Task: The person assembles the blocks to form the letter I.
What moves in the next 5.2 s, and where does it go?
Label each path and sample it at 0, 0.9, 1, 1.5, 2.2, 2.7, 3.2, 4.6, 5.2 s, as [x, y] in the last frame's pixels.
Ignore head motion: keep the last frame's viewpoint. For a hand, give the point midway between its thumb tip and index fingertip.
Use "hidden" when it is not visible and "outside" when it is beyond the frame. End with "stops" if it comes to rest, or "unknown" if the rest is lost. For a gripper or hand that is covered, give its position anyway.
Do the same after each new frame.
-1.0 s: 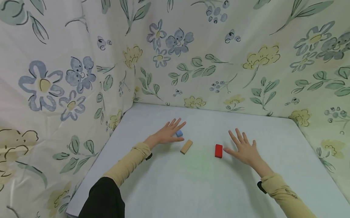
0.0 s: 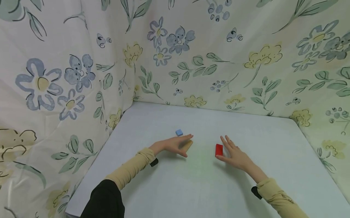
red rectangular block: [219, 151] [219, 151] [219, 151] [219, 151] [219, 150] [219, 150] [219, 149] [216, 144] [211, 144]

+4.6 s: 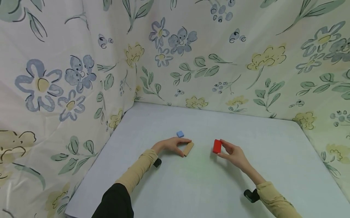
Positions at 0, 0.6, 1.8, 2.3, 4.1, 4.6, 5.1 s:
red rectangular block: [217, 147] [212, 146] [208, 153] [206, 155] [205, 158] stops
right hand: [219, 148] [214, 148] [210, 155] [208, 156] [206, 159] stops

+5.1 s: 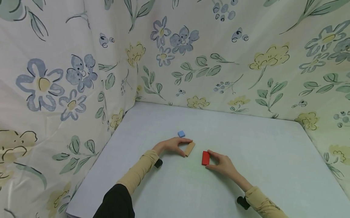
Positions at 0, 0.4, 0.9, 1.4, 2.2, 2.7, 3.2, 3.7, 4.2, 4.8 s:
natural wood long block: [189, 149] [189, 149] [189, 149] [189, 149] [190, 149] [190, 149] [191, 149] [191, 148] [191, 142] [194, 137]

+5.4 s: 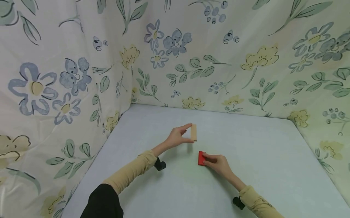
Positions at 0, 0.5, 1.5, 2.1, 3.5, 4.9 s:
natural wood long block: [194, 133] [197, 131] [202, 135] [202, 139] [202, 144] [202, 145]
left hand: [193, 133] [196, 131] [202, 136] [202, 139] [203, 144] [202, 145]

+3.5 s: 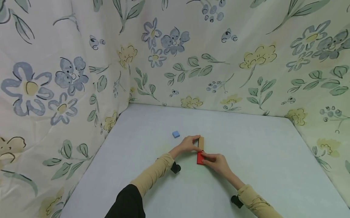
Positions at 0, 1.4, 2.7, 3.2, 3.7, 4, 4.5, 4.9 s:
left hand: [201, 143] [201, 144] [201, 145] [201, 144] [201, 145] [201, 144] [198, 140] [190, 133]

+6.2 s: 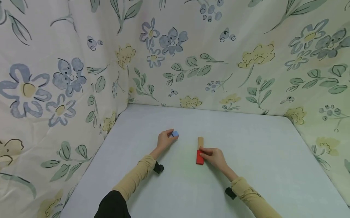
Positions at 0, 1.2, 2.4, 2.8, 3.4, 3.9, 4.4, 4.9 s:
small blue square block: [175, 134] [175, 135] [179, 137] [186, 134] [195, 130] [198, 127] [200, 130] [200, 132]
left hand: [175, 134] [174, 136] [179, 137] [186, 135] [195, 130] [198, 126] [200, 130] [200, 132]

